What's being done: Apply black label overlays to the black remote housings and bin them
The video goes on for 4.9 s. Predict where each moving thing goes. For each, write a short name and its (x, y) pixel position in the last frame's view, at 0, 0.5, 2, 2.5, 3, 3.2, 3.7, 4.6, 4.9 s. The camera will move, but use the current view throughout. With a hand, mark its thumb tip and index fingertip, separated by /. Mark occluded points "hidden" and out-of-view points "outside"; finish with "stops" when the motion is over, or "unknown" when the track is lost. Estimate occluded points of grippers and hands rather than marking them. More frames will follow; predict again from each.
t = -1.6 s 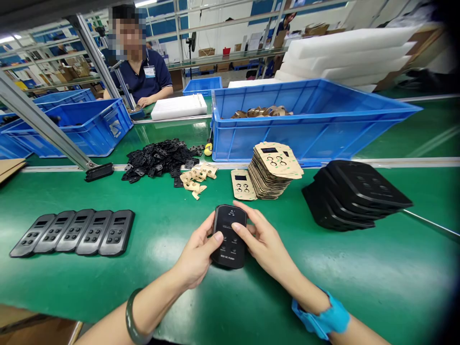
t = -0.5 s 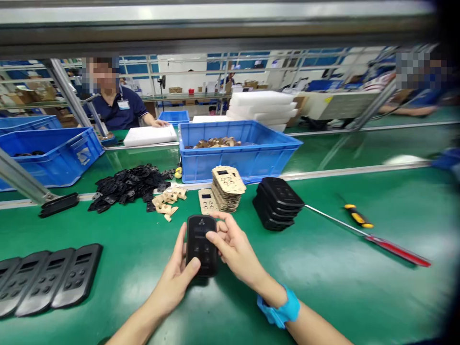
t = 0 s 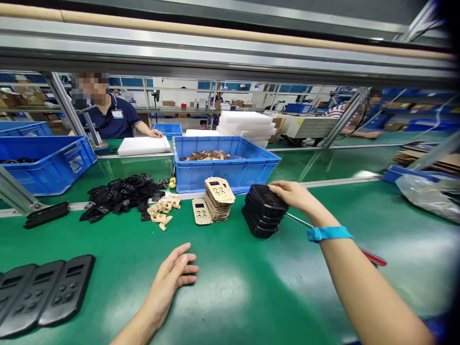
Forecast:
black remote housing: (69, 288) (69, 288) (69, 288) (76, 283) (167, 254) (188, 252) (190, 256) stops
black label overlay: hidden (199, 210) (250, 209) (218, 230) (219, 239) (223, 238) (211, 242) (193, 258) (193, 258)
tan backing paper: hidden hidden (175, 242) (168, 232) stops
left hand: (188, 252)/(192, 245) (188, 253)/(193, 253) (174, 236)/(172, 238) (90, 294)/(77, 272) (174, 272)/(159, 231) (190, 248)/(186, 229) (180, 247)/(185, 237) (186, 252)/(186, 239) (188, 254)/(187, 238)
right hand: (268, 184)/(267, 188) (204, 223)/(197, 221) (262, 208)/(245, 196) (225, 226)/(210, 216) (233, 230)/(210, 221) (240, 225)/(215, 213) (211, 227)/(204, 218) (195, 244)/(194, 230) (196, 244)/(195, 228)

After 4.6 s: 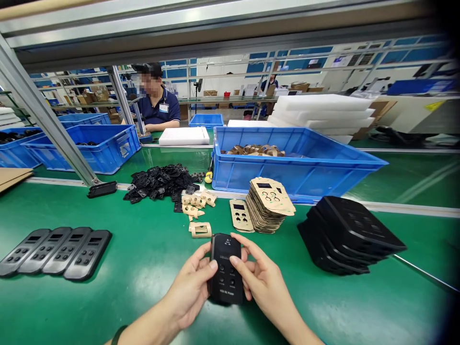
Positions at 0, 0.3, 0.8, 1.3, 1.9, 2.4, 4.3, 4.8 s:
black remote housing: (226, 268) (227, 269) (225, 267) (222, 261) (362, 213) (368, 214) stops
black remote housing: (88, 254) (88, 254) (88, 254) (88, 254) (88, 254) (88, 254) (88, 254) (98, 254)
black label overlay: (226, 268) (227, 268) (224, 266) (221, 261) (362, 211) (368, 213) stops
black label overlay: hidden hidden hidden hidden hidden (267, 193) (326, 228) (293, 248)
left hand: (220, 261)/(220, 243) (222, 264)/(222, 243) (244, 296)/(218, 239) (226, 266)/(211, 233) (223, 268)/(216, 246) (219, 266)/(212, 245) (204, 232)/(200, 221) (104, 264)/(97, 245)
right hand: (232, 254)/(231, 235) (232, 254)/(231, 233) (231, 254)/(229, 239) (236, 255)/(237, 227) (372, 196)/(367, 200) (272, 212)/(264, 197) (370, 221)/(332, 209) unknown

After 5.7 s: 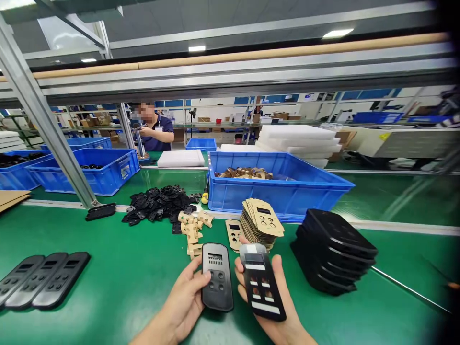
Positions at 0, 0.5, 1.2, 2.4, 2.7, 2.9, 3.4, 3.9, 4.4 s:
black remote housing: (217, 277) (219, 282) (224, 288) (223, 288) (234, 286) (324, 236) (333, 232) (342, 228) (342, 228)
black label overlay: (262, 281) (242, 277) (225, 290) (223, 288) (233, 286) (323, 236) (332, 231) (342, 227) (342, 227)
bunch of tan backing paper scraps: (194, 226) (194, 226) (194, 226) (194, 226) (194, 226) (194, 226) (194, 226) (191, 237) (233, 149)
left hand: (214, 273)/(211, 254) (216, 287)/(214, 262) (214, 275)/(216, 261) (245, 320)/(230, 269) (239, 337)/(217, 262) (234, 325)/(223, 265) (180, 259)/(182, 233) (181, 257)/(172, 220) (181, 259)/(175, 230)
right hand: (271, 253)/(245, 241) (245, 257)/(241, 245) (228, 274)/(226, 255) (229, 271)/(227, 259) (240, 264)/(237, 251) (326, 218)/(322, 205) (295, 213)/(285, 205) (186, 254)/(183, 230) (220, 160)/(228, 144)

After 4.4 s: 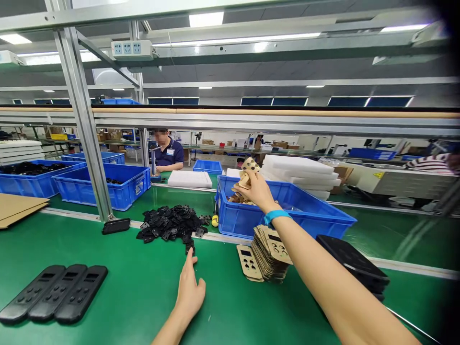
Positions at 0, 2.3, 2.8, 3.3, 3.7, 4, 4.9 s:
black remote housing: (80, 293) (80, 293) (89, 295) (167, 298) (228, 301) (238, 309) (239, 314)
black label overlay: hidden hidden hidden (271, 303) (264, 294) (241, 306) (239, 314)

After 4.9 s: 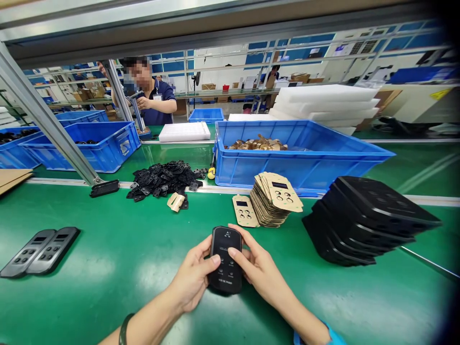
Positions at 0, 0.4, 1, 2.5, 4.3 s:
stack of labelled black housings: (345, 240) (345, 240) (345, 240) (345, 240) outside
left hand: (225, 256)/(226, 232) (249, 296)/(223, 230) (230, 258)/(215, 229) unknown

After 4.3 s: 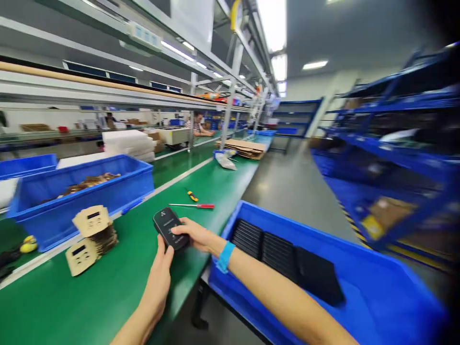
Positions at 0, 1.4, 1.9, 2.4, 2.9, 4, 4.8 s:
black label overlay: hidden hidden (69, 263) (72, 264) (28, 330) (72, 273) (66, 306)
left hand: (183, 255)/(174, 236) outside unknown

